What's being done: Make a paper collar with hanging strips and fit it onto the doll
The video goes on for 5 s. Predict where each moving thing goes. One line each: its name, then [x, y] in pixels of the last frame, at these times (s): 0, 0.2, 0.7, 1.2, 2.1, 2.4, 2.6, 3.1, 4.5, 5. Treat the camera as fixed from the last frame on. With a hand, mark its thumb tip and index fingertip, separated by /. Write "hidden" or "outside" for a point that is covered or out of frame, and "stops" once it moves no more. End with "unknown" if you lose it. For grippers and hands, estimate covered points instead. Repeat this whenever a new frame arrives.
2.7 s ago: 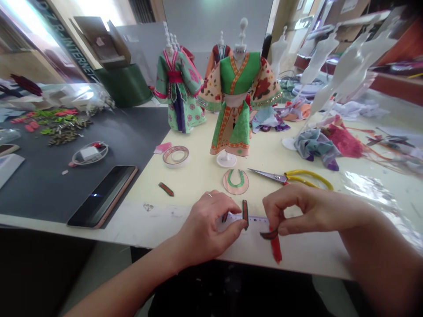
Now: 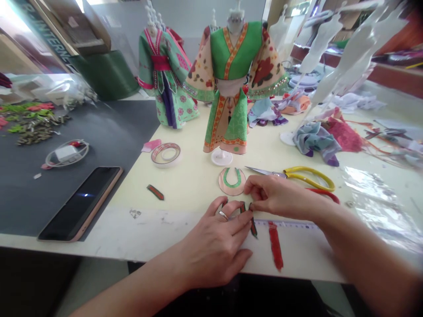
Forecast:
left hand: [251, 249]/[255, 225] [251, 248]/[255, 225] [252, 251]/[253, 225] [252, 251]/[252, 225] [251, 251]/[253, 225] [251, 251]/[253, 223] [251, 251]/[252, 223] [258, 265]/[261, 232] [211, 241]/[217, 227] [212, 244]/[217, 227]
right hand: [255, 204]/[250, 197] [253, 204]/[248, 194] [259, 205]/[261, 204] [258, 205]/[256, 202] [258, 205]/[256, 200] [259, 204]/[256, 201] [258, 205]/[256, 201] [259, 204]/[255, 200] [270, 206]/[269, 212] [280, 228]/[276, 230]

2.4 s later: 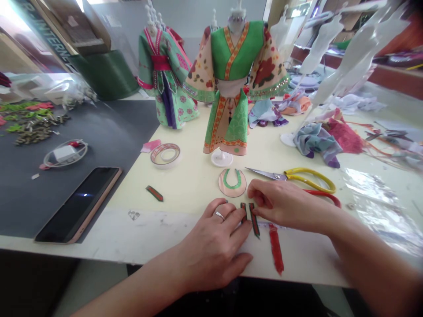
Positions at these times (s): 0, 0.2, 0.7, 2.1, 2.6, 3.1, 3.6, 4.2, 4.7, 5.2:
red pointed strip: [276, 250] [276, 250] [276, 250] [276, 250] [276, 251] [259, 264] [247, 303] outside outside outside
left hand: [251, 254]/[253, 226] [251, 254]/[253, 226] [258, 269]/[262, 235] [210, 244]/[217, 229] [211, 246]/[217, 230] [225, 269]/[229, 250] [245, 305]/[242, 314] outside outside outside
right hand: [260, 206]/[256, 203] [258, 207]/[256, 203] [260, 206]/[256, 202] [271, 208]/[269, 214] [281, 230]/[277, 232] [268, 256]/[270, 265] [257, 298]/[259, 316] outside outside outside

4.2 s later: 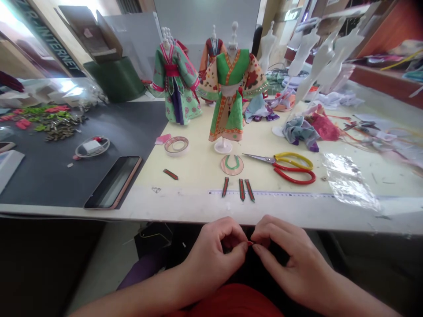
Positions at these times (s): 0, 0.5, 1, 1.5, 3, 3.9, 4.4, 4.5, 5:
red pointed strip: [250, 243] [249, 242] [250, 242] [248, 241] [248, 242] [244, 230] [232, 212] [232, 205] [232, 189]
left hand: [246, 245]/[246, 250] [245, 245]/[248, 243] [248, 248]/[248, 249] [247, 241]/[244, 247] [245, 241]/[241, 246] [239, 231]/[240, 234] [219, 208]/[223, 206] [219, 205]/[224, 200] [227, 195]/[231, 189]
right hand: [259, 246]/[258, 250] [258, 242]/[261, 253] [258, 241]/[260, 249] [259, 235]/[262, 246] [253, 234]/[252, 243] [255, 227]/[254, 236] [245, 197]/[240, 202] [244, 191]/[240, 195] [239, 174]/[236, 179]

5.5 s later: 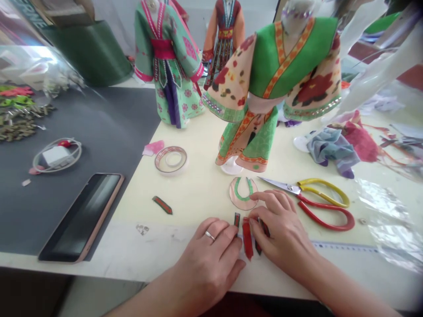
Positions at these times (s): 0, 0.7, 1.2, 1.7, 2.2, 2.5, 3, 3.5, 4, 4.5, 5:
left hand: [241, 257]/[244, 241] [241, 258]/[245, 241] [242, 259]/[245, 245] [248, 270]/[251, 240] [256, 286]/[253, 244] [255, 285]/[253, 243] [252, 282]/[253, 242] [251, 280]/[252, 243] [252, 284]/[253, 244] [256, 288]/[254, 243] [254, 288]/[256, 242]
right hand: [256, 216]/[251, 223] [256, 213]/[252, 220] [256, 213]/[251, 220] [256, 214]/[251, 221] [256, 213]/[251, 220] [258, 213]/[253, 217] [265, 206]/[262, 202] [268, 205]/[265, 201] [268, 205]/[267, 202] [271, 205]/[270, 201] [281, 265]/[273, 239]

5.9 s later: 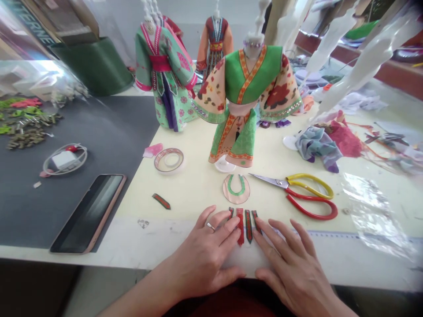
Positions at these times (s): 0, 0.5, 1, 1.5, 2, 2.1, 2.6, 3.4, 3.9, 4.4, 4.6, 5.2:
left hand: [244, 272]/[243, 231] [244, 271]/[242, 231] [245, 270]/[243, 232] [245, 272]/[242, 232] [244, 271]/[242, 231] [244, 271]/[242, 232] [245, 271]/[241, 232] [243, 270]/[241, 232] [244, 271]/[242, 234] [254, 285]/[254, 250] [264, 293]/[262, 255] [268, 294]/[266, 247]
right hand: [257, 265]/[253, 233] [248, 268]/[249, 234] [250, 263]/[250, 233] [251, 261]/[249, 232] [249, 262]/[248, 233] [251, 261]/[249, 232] [252, 259]/[249, 232] [255, 257]/[252, 232] [254, 257]/[252, 231] [262, 257]/[263, 224] [266, 258]/[265, 225] [264, 260]/[264, 226]

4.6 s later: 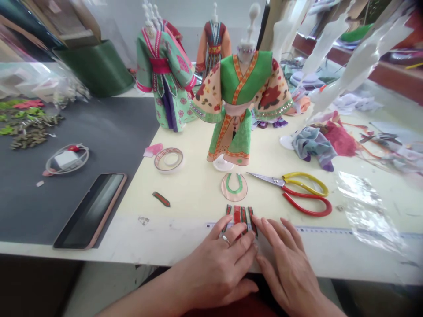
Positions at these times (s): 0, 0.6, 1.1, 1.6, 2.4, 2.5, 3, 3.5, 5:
left hand: [259, 285]/[258, 249] [263, 286]/[262, 242] [263, 285]/[260, 241] [263, 285]/[260, 241] [261, 285]/[258, 241] [260, 285]/[258, 242] [260, 286]/[257, 243] [257, 282]/[255, 245] [257, 270]/[251, 230]
right hand: [262, 253]/[261, 220] [261, 254]/[260, 221] [260, 253]/[258, 220] [264, 250]/[262, 216] [264, 248]/[257, 230] [266, 248]/[259, 231] [262, 247]/[253, 228] stops

